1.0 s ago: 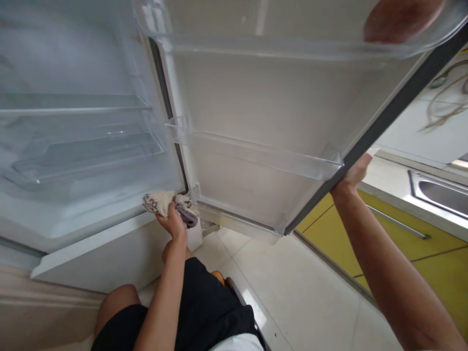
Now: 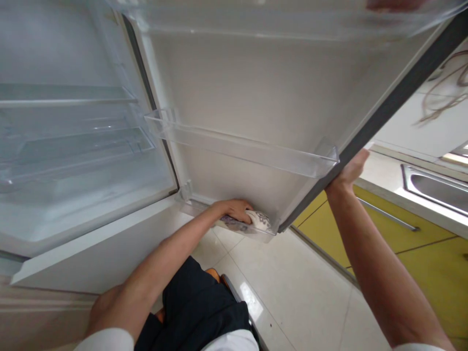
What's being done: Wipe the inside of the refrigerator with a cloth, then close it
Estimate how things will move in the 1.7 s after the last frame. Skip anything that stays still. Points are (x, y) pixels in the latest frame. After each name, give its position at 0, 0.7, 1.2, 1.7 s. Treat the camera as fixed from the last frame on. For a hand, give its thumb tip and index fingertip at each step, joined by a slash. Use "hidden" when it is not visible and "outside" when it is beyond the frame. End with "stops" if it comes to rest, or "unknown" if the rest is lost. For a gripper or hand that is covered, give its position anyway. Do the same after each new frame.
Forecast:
beige and brown cloth: (249, 221) (228, 208) (206, 195) (197, 172)
white refrigerator door: (245, 117) (245, 118) (252, 119) (260, 120)
left hand: (248, 224)/(251, 222) (225, 212)/(228, 213) (194, 195)/(202, 188) (194, 170)/(183, 163)

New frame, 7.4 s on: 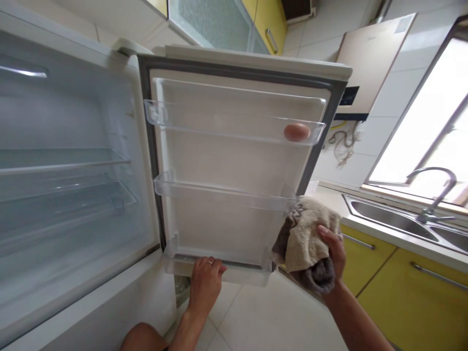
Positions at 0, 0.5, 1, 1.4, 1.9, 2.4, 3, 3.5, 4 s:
beige and brown cloth: hidden (274, 188) (162, 190) (179, 187) (260, 193) (262, 189) (194, 169) (229, 178) (262, 185)
white refrigerator door: (230, 175) (235, 185) (234, 186) (228, 194) (221, 191) (220, 195) (228, 190) (223, 189) (229, 185)

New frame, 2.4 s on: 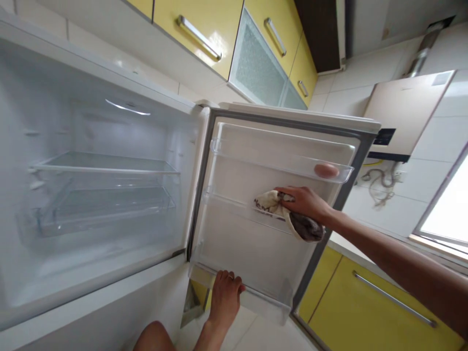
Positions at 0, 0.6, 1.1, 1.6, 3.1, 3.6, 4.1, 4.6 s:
beige and brown cloth: (291, 214) (233, 187) (261, 198) (290, 210) (226, 192) (225, 177) (178, 174) (191, 218)
white refrigerator door: (267, 210) (270, 207) (268, 206) (274, 203) (278, 205) (279, 205) (288, 210) (288, 210)
left hand: (236, 284)/(240, 288) (234, 285)/(240, 289) (236, 282)/(242, 286) (237, 281)/(242, 285) (237, 285)/(241, 288) (239, 284)/(243, 287) (248, 286)/(246, 273) (156, 272)/(133, 249)
right hand: (282, 202)/(272, 192) (217, 179)/(214, 178) (253, 189)/(245, 185) (296, 205)/(286, 194) (229, 182)/(217, 177) (244, 174)/(232, 162) (217, 149)/(194, 125) (220, 191)/(210, 176)

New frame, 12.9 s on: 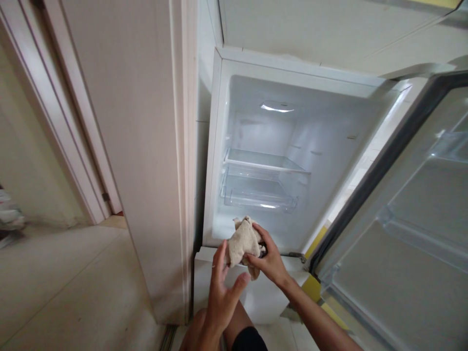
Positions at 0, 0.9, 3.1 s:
beige and brown cloth: (245, 246) (255, 241) (224, 219)
left hand: (241, 270)/(222, 243) (258, 247)/(242, 237) (212, 250)/(216, 251)
right hand: (247, 253)/(251, 224) (273, 258)/(276, 228) (220, 214)/(221, 212)

